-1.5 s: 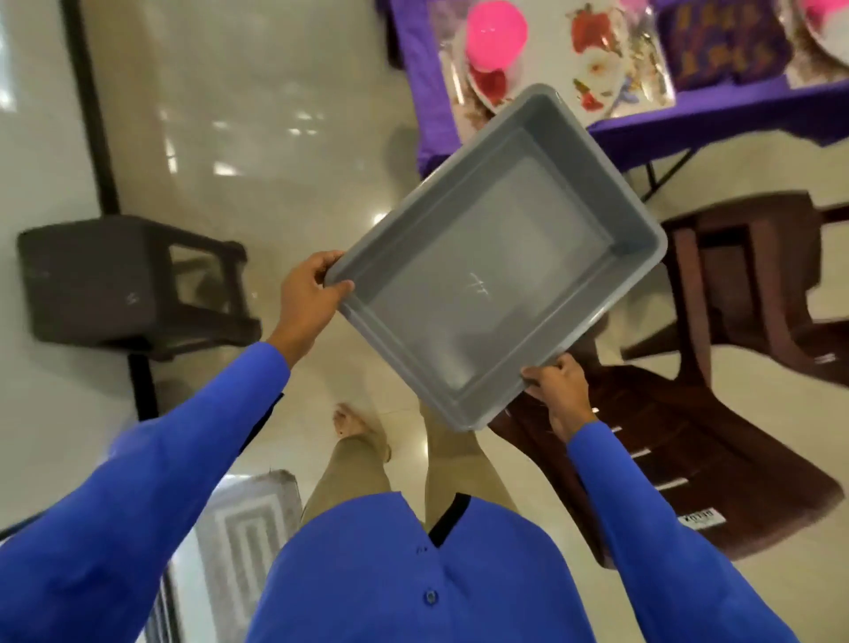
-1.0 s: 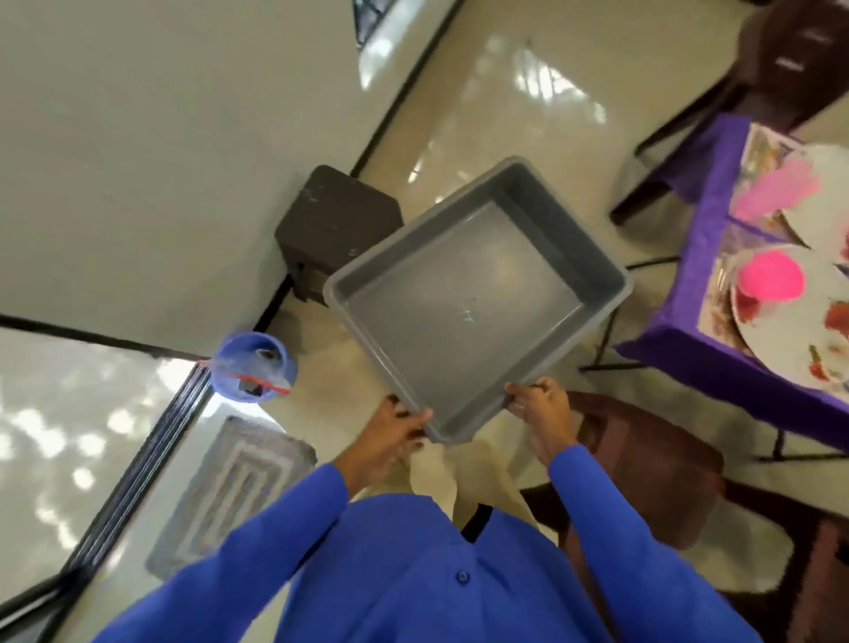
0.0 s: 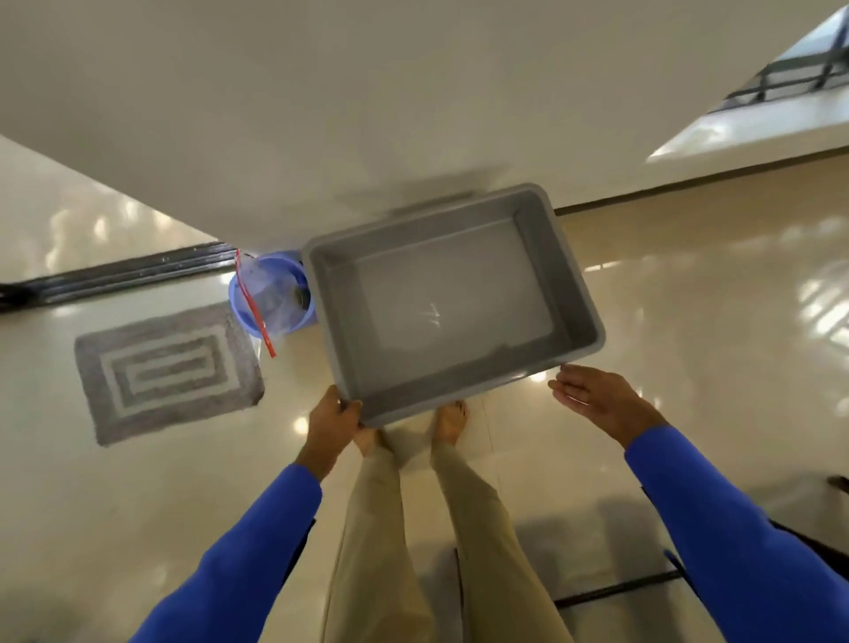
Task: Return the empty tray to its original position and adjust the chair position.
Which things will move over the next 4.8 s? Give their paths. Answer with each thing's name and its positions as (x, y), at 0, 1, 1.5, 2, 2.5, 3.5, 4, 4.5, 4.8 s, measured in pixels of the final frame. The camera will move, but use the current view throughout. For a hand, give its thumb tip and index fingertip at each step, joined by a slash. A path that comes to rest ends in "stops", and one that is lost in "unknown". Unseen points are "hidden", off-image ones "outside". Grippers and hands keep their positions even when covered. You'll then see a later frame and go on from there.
grey plastic tray: (451, 302) (450, 246) stops
left hand: (363, 407)/(356, 390) (397, 394)/(397, 386) (483, 406)/(486, 404) outside outside outside outside outside outside
right hand: (571, 379)/(561, 374) (523, 347)/(512, 347) (704, 414)/(670, 391) outside outside outside outside outside outside

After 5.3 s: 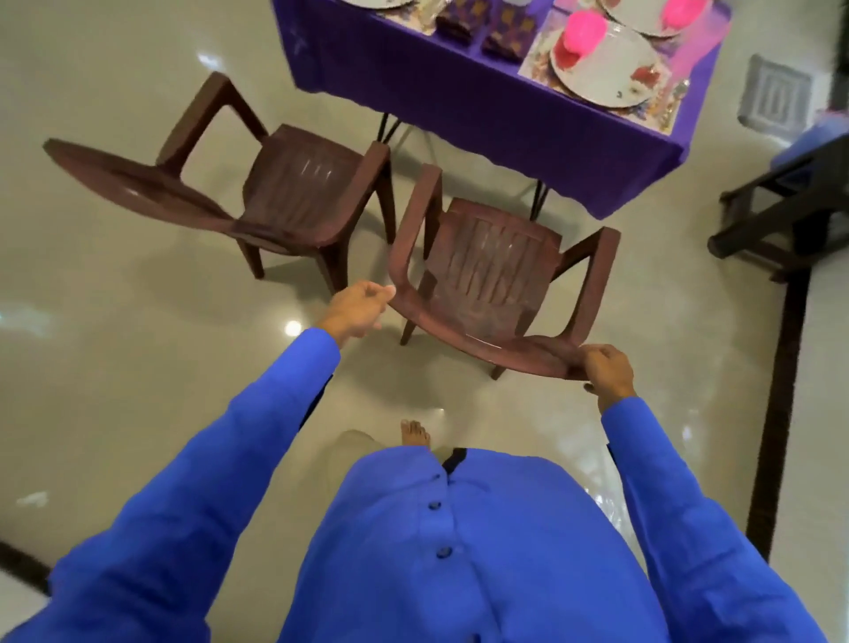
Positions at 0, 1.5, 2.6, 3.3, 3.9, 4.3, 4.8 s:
brown plastic armchair: (491, 292) (480, 287) (522, 301) stops
brown plastic armchair: (272, 199) (272, 199) (280, 207) (297, 216) (309, 219) (312, 221) (325, 231)
left hand: (392, 283)/(389, 291) (346, 291)/(348, 291) outside (33, 152)/(52, 153) (43, 148)/(55, 142) (44, 143)/(46, 140) (27, 130)/(25, 130)
right hand: (589, 354)/(582, 351) (572, 353)/(581, 350) (204, 214)/(223, 226) (227, 223)/(223, 240) (226, 219)/(225, 228) (237, 227)/(233, 230) (210, 206)/(235, 221)

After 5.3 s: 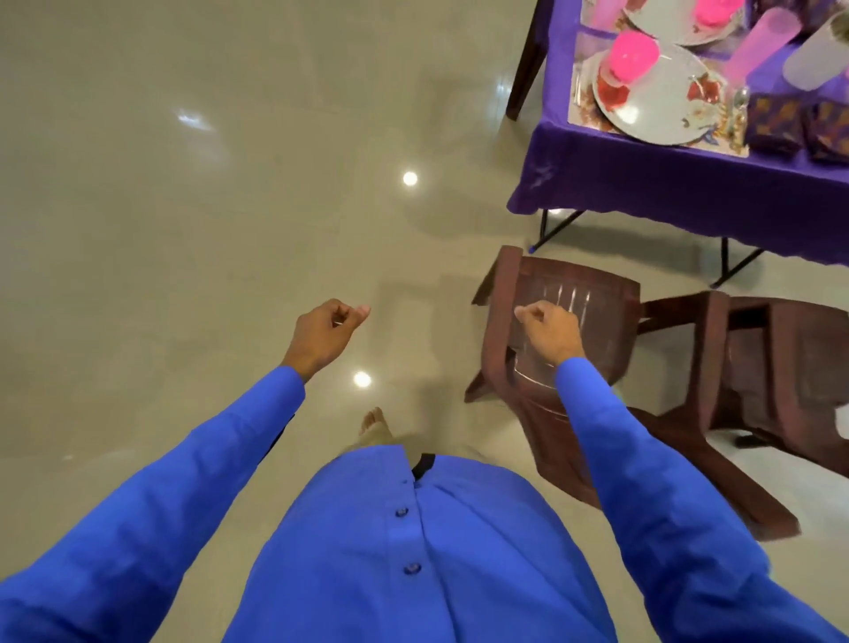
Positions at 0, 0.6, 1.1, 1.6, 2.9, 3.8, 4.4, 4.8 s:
brown plastic armchair: (528, 66) (528, 66) (528, 66) (528, 66) outside outside outside outside
left hand: (368, 308)/(357, 327) (330, 77)/(328, 94) outside outside outside outside outside outside
right hand: (519, 311)/(521, 321) (463, 109)/(464, 120) outside outside outside outside outside outside

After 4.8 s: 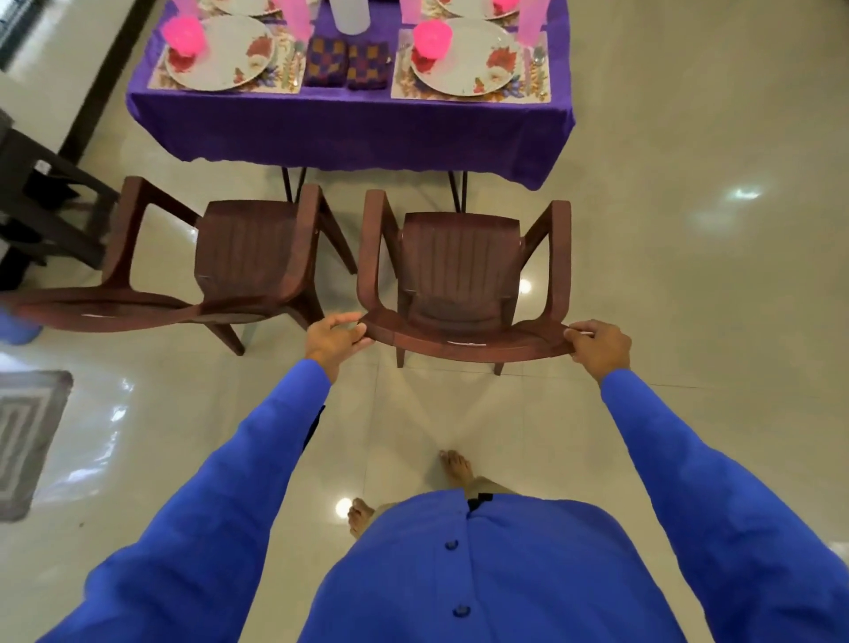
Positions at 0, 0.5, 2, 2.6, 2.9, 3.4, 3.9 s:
brown plastic armchair: (462, 285) (460, 285) (426, 276) stops
brown plastic armchair: (232, 265) (232, 265) (220, 262) (214, 264) stops
left hand: (362, 332)/(359, 323) (359, 331)/(348, 329) outside outside outside outside outside
right hand: (567, 332)/(566, 332) (573, 334)/(568, 333) (182, 305)/(189, 314) (194, 318)/(179, 317) (191, 316)/(176, 312) (189, 310)/(193, 310) (183, 310)/(187, 308)

